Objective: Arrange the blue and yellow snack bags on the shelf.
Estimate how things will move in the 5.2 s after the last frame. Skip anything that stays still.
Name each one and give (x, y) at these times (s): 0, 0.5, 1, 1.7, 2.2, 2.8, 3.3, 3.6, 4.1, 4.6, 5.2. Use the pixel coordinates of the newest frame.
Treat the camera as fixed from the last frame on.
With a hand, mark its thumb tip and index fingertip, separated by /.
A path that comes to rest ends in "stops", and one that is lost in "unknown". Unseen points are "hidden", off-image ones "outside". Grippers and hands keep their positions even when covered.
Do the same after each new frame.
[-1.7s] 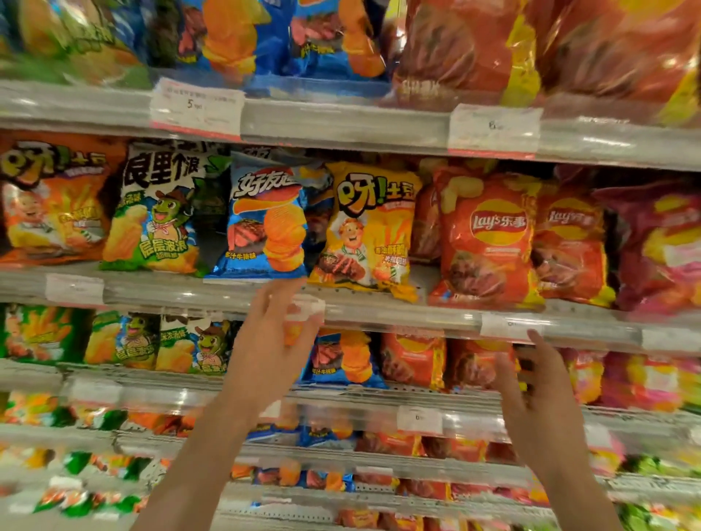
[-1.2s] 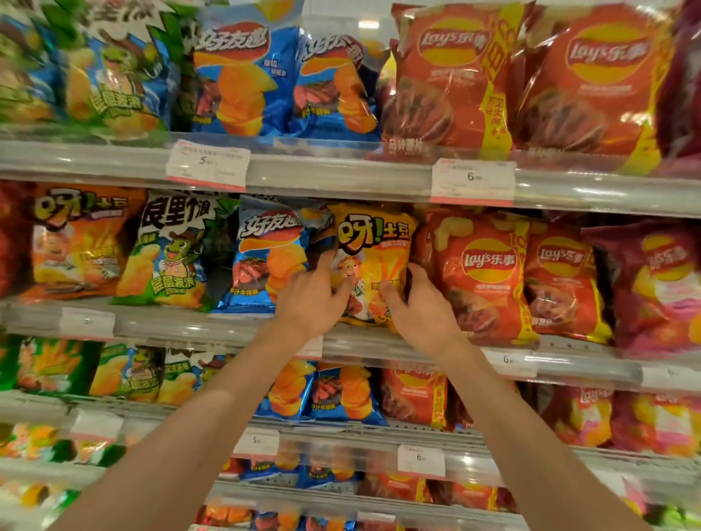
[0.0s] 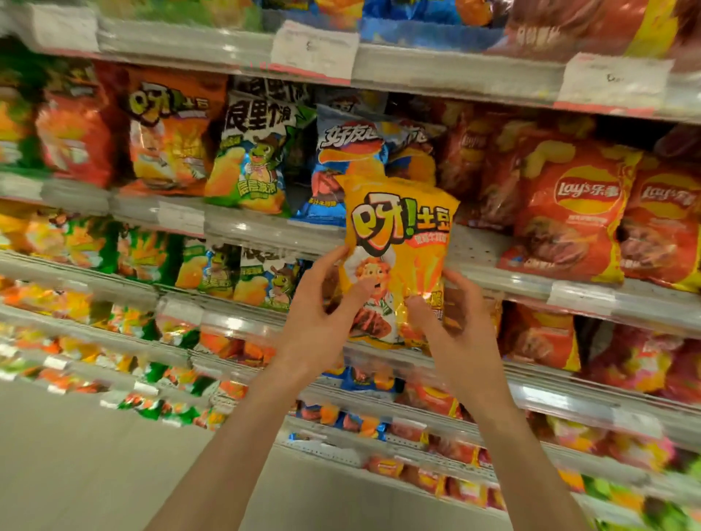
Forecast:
yellow potato stick bag: (394, 261) (30, 250) outside outside outside outside outside outside outside outside outside
left hand: (371, 277)/(354, 242) outside outside outside outside outside outside outside outside outside outside
right hand: (413, 299)/(438, 266) outside/(58, 240) outside outside outside outside outside outside outside outside outside

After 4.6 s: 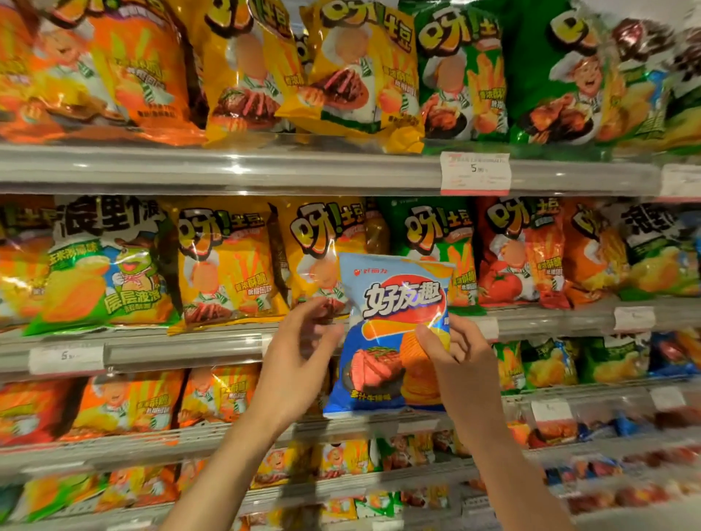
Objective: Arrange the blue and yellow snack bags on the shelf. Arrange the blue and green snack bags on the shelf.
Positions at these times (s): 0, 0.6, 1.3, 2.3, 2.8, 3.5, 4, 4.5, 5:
blue steak-flavor chip bag: (392, 334) (435, 394) outside outside outside outside outside stops
left hand: (341, 327)/(333, 299) (421, 397)/(392, 366) outside outside outside outside outside outside outside
right hand: (421, 334)/(433, 322) (464, 390)/(469, 390) outside outside outside outside outside outside outside

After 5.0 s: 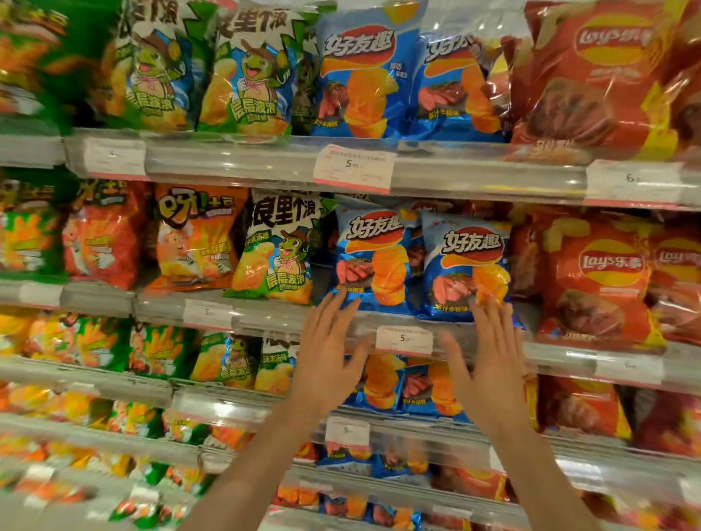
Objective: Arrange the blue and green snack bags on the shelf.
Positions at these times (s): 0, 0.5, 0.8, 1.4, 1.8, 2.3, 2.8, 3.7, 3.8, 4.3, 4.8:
orange potato stick bag: (197, 238) (197, 238) (197, 238) (197, 238) (195, 233) (206, 233) (205, 249) (42, 309) outside outside outside
left hand: (366, 335)/(357, 299) (314, 421)/(306, 381) (257, 408)/(255, 374) (123, 310)/(127, 286) (168, 254)/(159, 220) (170, 244)/(159, 209) (156, 264)/(155, 220) outside outside outside outside
right hand: (447, 336)/(474, 301) (423, 442)/(440, 415) (373, 440)/(399, 423) (224, 349)/(243, 339) (201, 257)/(221, 247) (216, 256)/(237, 246) (196, 241)/(214, 238) (28, 326)/(57, 318) outside outside outside

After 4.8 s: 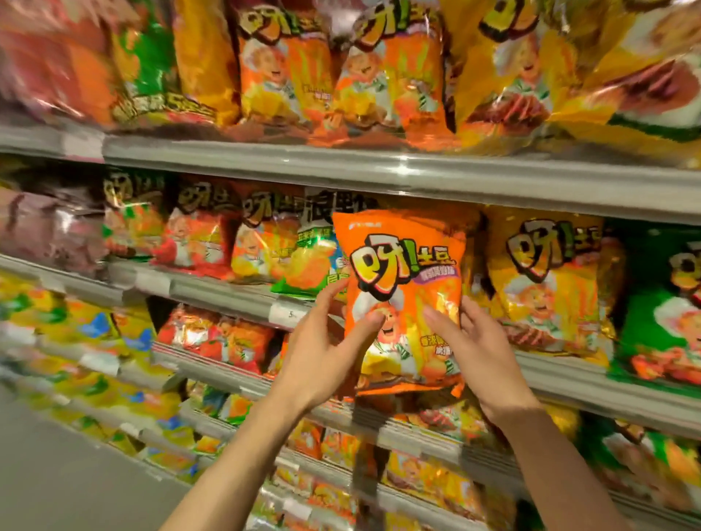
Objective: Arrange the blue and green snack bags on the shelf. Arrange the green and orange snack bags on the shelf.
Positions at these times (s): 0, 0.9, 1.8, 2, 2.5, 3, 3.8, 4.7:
orange potato stick bag: (403, 301) (229, 256) (189, 241) (202, 244) (298, 244) (330, 248) (298, 246) hidden
green and white corn chip bag: (318, 243) (318, 243) (302, 238) (303, 251) (386, 282) (404, 291) (375, 357) outside
left hand: (379, 317)/(354, 278) (200, 257)/(204, 231) (167, 243)/(167, 222) (181, 247)/(178, 225) (280, 235)/(275, 214) (315, 251)/(308, 232) (334, 359)/(339, 335) outside
right hand: (432, 305)/(447, 278) (285, 251)/(306, 245) (280, 215)/(343, 225) (285, 236)/(343, 236) (371, 287)/(418, 288) (386, 295)/(453, 293) (373, 369)/(391, 375) outside

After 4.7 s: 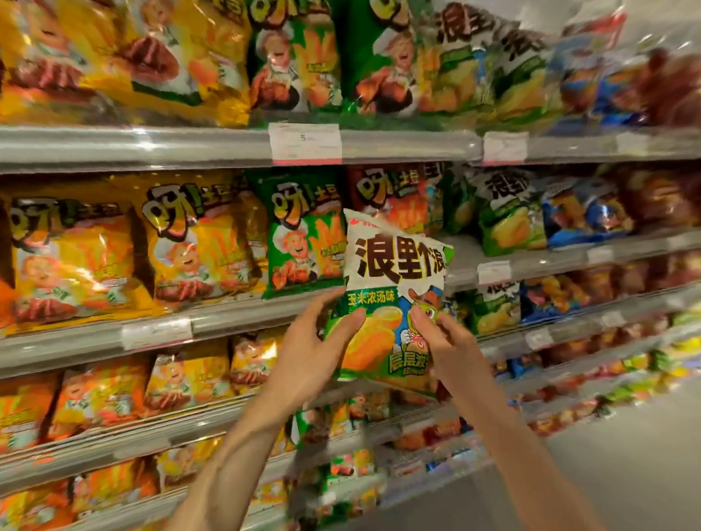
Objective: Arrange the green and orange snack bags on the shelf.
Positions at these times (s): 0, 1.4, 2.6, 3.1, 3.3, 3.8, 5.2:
green and white corn chip bag: (392, 302) (465, 217) stops
red tomato potato stick bag: (392, 203) (392, 203) (392, 203) (392, 203) (392, 203) (392, 203) (428, 218)
left hand: (361, 310)/(351, 289) (470, 222)/(448, 195) (469, 227)/(449, 199) (476, 229)/(456, 203) (477, 240)/(459, 217) (382, 290)/(360, 270) (420, 215)/(391, 204)
right hand: (408, 311)/(409, 335) (486, 212)/(482, 215) (493, 233)/(484, 205) (493, 233)/(493, 204) (501, 245)/(495, 223) (484, 286)/(481, 270) (455, 217)/(454, 213)

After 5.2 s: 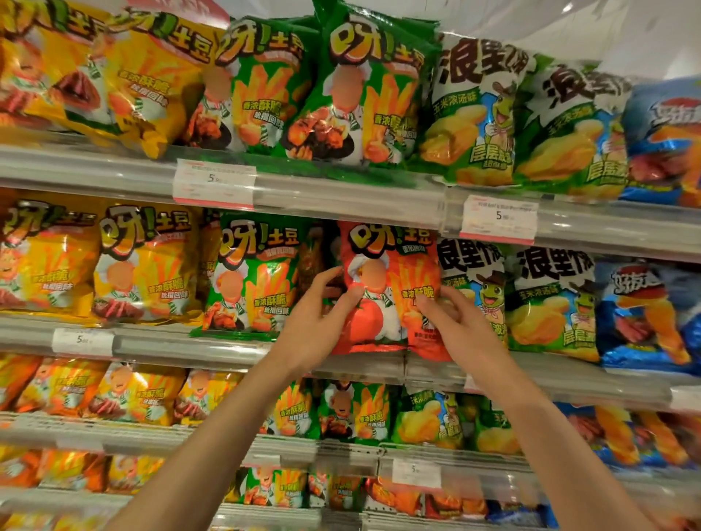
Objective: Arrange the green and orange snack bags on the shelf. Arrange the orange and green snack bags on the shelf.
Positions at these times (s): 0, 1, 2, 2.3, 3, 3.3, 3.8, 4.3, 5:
red tomato potato stick bag: (392, 289) (205, 464) outside outside outside outside outside outside outside
left hand: (360, 285)/(345, 263) (122, 512)/(138, 454) outside outside outside outside outside outside outside
right hand: (418, 296)/(421, 290) outside/(274, 458) outside outside outside outside outside outside outside

